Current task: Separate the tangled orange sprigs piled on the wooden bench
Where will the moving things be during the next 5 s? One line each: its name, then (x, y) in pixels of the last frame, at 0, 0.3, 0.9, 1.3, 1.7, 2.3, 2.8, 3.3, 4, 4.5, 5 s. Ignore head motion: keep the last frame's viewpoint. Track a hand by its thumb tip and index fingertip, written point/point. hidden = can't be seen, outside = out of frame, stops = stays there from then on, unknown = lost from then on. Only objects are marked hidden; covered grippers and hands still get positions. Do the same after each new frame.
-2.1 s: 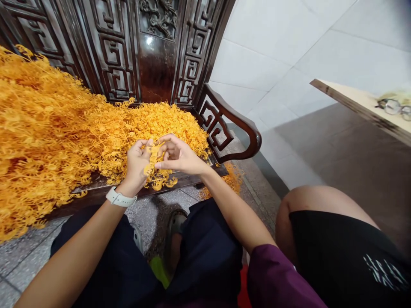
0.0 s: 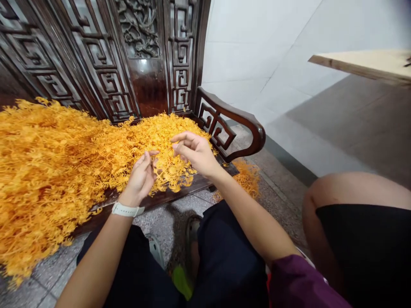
orange plastic sprig: (167, 168) (161, 185) (165, 173) (153, 185) (156, 178) (150, 176) (164, 172) (154, 170) (143, 164) (141, 164) hidden
small orange plastic floret: hidden hidden hidden hidden hidden hidden hidden (167, 175) (146, 197) (167, 176) hidden
left hand: (151, 151)/(157, 154) (158, 155)/(158, 154) (154, 156)/(155, 156) (152, 155)/(154, 157) (149, 155)/(148, 156) (144, 152)/(144, 153) (160, 156)/(158, 154) (146, 151)/(143, 153) (136, 144)/(135, 147) (141, 146)/(138, 150) unknown
right hand: (171, 147)/(171, 145) (164, 164)/(169, 165) (172, 160)/(173, 157) (167, 150)/(172, 151) (155, 162)/(165, 164) (151, 175)/(157, 168) (169, 154)/(172, 155) (158, 169)/(164, 166) (144, 194)/(144, 187) (170, 170)/(179, 179) (182, 108)/(181, 116)

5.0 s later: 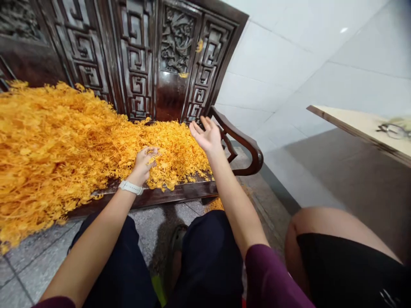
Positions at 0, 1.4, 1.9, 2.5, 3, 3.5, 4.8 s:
orange plastic sprig: hidden (159, 161) (150, 166) (151, 166) (161, 156) (169, 155) (167, 162)
right hand: (201, 121)/(199, 128) (172, 144)/(180, 153) (161, 163)/(165, 171) (186, 141)/(178, 154) (172, 153)/(174, 156) (182, 146)/(181, 151) (189, 137)/(184, 142)

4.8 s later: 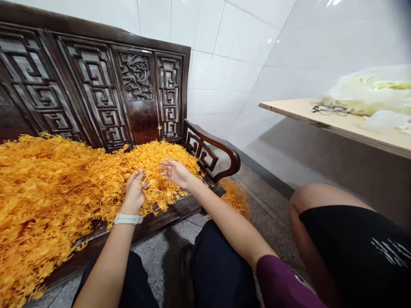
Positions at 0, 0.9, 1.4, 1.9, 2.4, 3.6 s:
orange plastic sprig: (149, 187) (155, 181) (139, 189) (132, 183) (143, 188) (143, 190)
left hand: (144, 170)/(142, 172) (141, 165)/(150, 167) (126, 172)/(132, 169) (122, 171)/(125, 168) (123, 172)/(137, 168) (123, 172)/(145, 175)
right hand: (164, 156)/(160, 162) (165, 160)/(172, 168) (188, 149)/(188, 157) (182, 150)/(164, 163) (144, 187)/(158, 189) unknown

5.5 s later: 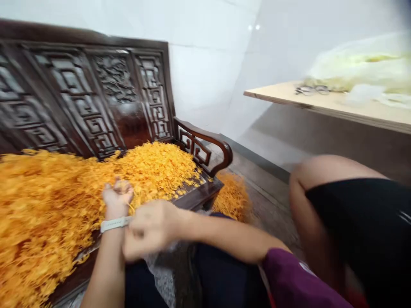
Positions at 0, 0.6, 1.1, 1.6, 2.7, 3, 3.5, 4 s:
orange plastic sprig: (124, 195) (120, 189) (128, 191) (131, 190) (116, 195) (123, 191) (127, 191) (107, 195)
right hand: (119, 252)/(127, 243) (165, 204)/(152, 206) (147, 174)/(146, 175) (145, 178)/(144, 180) (151, 168)/(148, 168) (146, 181)/(147, 178) (144, 177)/(147, 181) outside

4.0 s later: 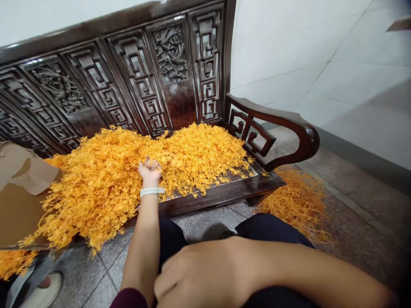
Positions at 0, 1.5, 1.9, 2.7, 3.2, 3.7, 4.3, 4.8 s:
orange plastic sprig: (157, 167) (169, 163) (163, 171) (164, 166) (165, 169) (164, 166) (167, 167) (173, 169)
left hand: (141, 163)/(148, 158) (149, 159)/(156, 156) (142, 159)/(150, 158) (148, 159)/(155, 156) (150, 158)/(157, 156) (150, 159)/(156, 156) (151, 160)/(157, 158) (153, 159)/(161, 157)
right hand: outside (193, 150)/(193, 155) (186, 184)/(193, 191) (208, 167)/(206, 166) (201, 140)/(200, 141) (209, 197)/(204, 190) (199, 148)/(197, 157) (190, 157)/(193, 163)

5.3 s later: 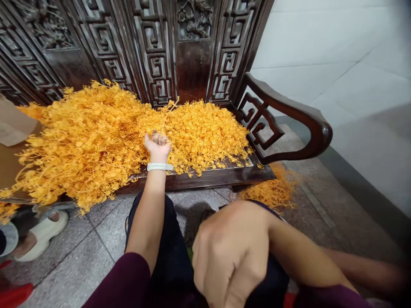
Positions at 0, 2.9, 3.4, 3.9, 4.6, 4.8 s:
orange plastic sprig: (162, 133) (151, 129) (144, 130) (136, 130) (177, 142) (191, 148)
small orange plastic floret: hidden hidden hidden (181, 222) (196, 167) hidden
left hand: (149, 132)/(157, 131) (125, 130)/(133, 127) unknown
right hand: outside/(253, 302) (191, 181)/(189, 185) (193, 231)/(194, 223) (174, 222)/(174, 219) (194, 157)/(190, 156) (195, 150)/(199, 149)

